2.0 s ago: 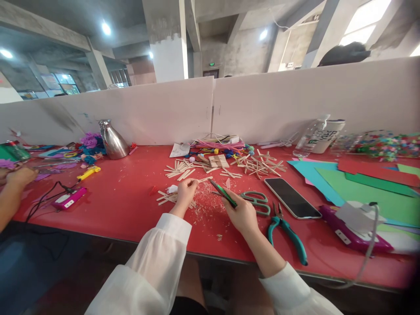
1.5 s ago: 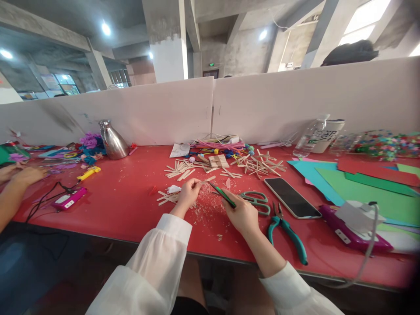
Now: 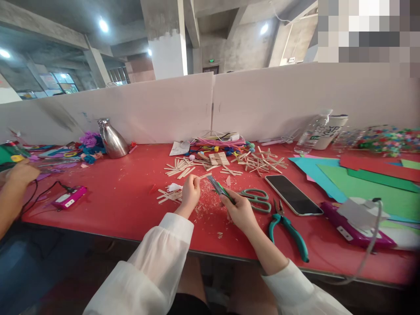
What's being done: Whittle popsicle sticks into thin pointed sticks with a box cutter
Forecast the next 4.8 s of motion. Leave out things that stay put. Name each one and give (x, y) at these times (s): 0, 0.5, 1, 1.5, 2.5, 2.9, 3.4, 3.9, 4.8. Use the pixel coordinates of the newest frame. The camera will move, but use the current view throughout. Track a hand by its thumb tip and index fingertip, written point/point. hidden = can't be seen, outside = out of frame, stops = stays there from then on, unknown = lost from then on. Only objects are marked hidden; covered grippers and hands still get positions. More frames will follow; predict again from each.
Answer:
green box cutter: (224, 192) (222, 192) (224, 201) (235, 185) (228, 189) (224, 192) (223, 194) stops
wooden popsicle stick: (202, 177) (204, 178) (206, 178) (215, 186) (204, 177) stops
left hand: (198, 178)/(199, 182) (200, 179)/(201, 182) (201, 180)/(202, 183) (207, 184)/(205, 189) (206, 183)/(207, 188) (205, 183)/(206, 190) (205, 184)/(207, 191) (207, 184)/(205, 185) (204, 183)/(206, 191)
right hand: (218, 196)/(218, 192) (219, 196)/(219, 191) (219, 195)/(216, 195) (228, 189)/(227, 187) (223, 193)/(223, 189) (219, 197)/(219, 193) (216, 199)/(216, 196) (220, 198)/(220, 193) (217, 198)/(216, 194)

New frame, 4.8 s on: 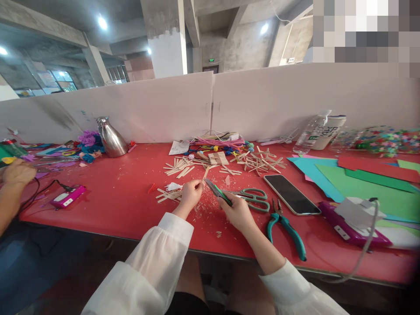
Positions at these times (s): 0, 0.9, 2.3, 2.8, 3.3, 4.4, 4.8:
green box cutter: (221, 194) (222, 195) hidden (219, 195) (222, 195) (223, 193) (238, 174)
wooden popsicle stick: (205, 178) (205, 178) (205, 178) (205, 180) hidden (207, 179) (205, 169)

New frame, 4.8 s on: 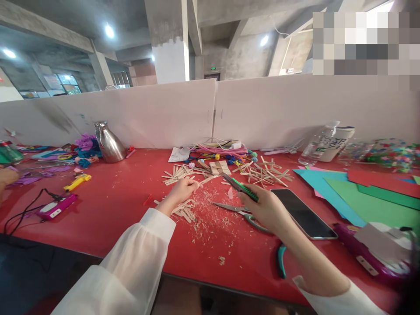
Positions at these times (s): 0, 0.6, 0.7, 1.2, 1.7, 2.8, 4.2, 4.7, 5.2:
green box cutter: (242, 188) (230, 189) (231, 189) (233, 189) (237, 184) (230, 192) (221, 173) (230, 195) (230, 191)
wooden popsicle stick: (206, 180) (214, 191) (217, 192) (215, 195) (218, 192) (208, 185) hidden (208, 185) (208, 183)
left hand: (200, 183)/(201, 190) (213, 188)/(213, 193) (215, 189)/(214, 194) (215, 191)/(211, 199) (211, 185)/(214, 202) (206, 186)/(205, 194) unknown
right hand: (236, 193)/(238, 195) (223, 187)/(227, 196) (224, 187)/(228, 197) (224, 192)/(230, 200) (227, 190)/(231, 194) (229, 195)/(225, 196) (222, 179)/(221, 181) (229, 197)/(222, 197) (230, 195)/(223, 189)

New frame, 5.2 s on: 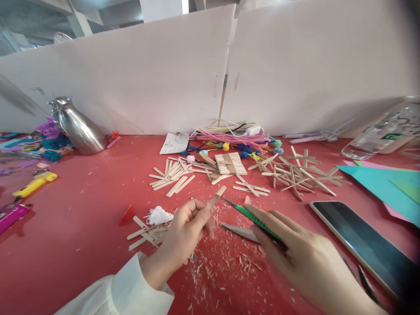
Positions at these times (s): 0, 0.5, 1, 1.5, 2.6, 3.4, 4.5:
green box cutter: (256, 220) (244, 227) (245, 223) (245, 226) (244, 227) (250, 215) (270, 207)
wooden popsicle stick: (214, 199) (213, 199) (211, 196) (213, 197) (213, 196) (212, 198) (240, 232)
left hand: (211, 208)/(210, 217) (209, 208)/(209, 217) (207, 207)/(204, 218) (207, 207)/(207, 218) (208, 208)/(208, 217) (208, 208)/(206, 218) (232, 235)/(232, 244)
right hand: (258, 230)/(241, 212) (257, 239)/(236, 221) (261, 238)/(237, 221) (262, 237)/(236, 222) (255, 234)/(233, 219) (257, 229)/(238, 213) (253, 216)/(264, 235)

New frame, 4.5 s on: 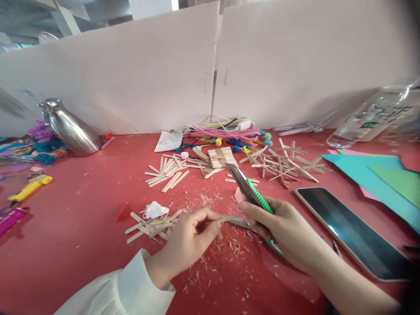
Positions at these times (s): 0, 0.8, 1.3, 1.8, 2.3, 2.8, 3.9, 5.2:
green box cutter: (254, 195) (245, 206) (236, 219) (235, 220) (235, 225) (235, 221) (237, 218) (232, 224)
wooden popsicle stick: (228, 220) (202, 191) (200, 186) (200, 186) (200, 186) (205, 189) stops
left hand: (221, 222)/(221, 231) (202, 202)/(202, 208) (197, 200)/(197, 206) (198, 200)/(198, 206) (198, 201)/(198, 206) (199, 204)/(199, 211) (200, 200)/(199, 210) (201, 200)/(199, 209)
right hand: (239, 203)/(249, 220) (239, 214)/(232, 200) (231, 224)/(235, 239) (230, 224)/(235, 240) (230, 223)/(233, 239) (240, 229)/(227, 214) (234, 226)/(234, 235) (231, 233)/(222, 222)

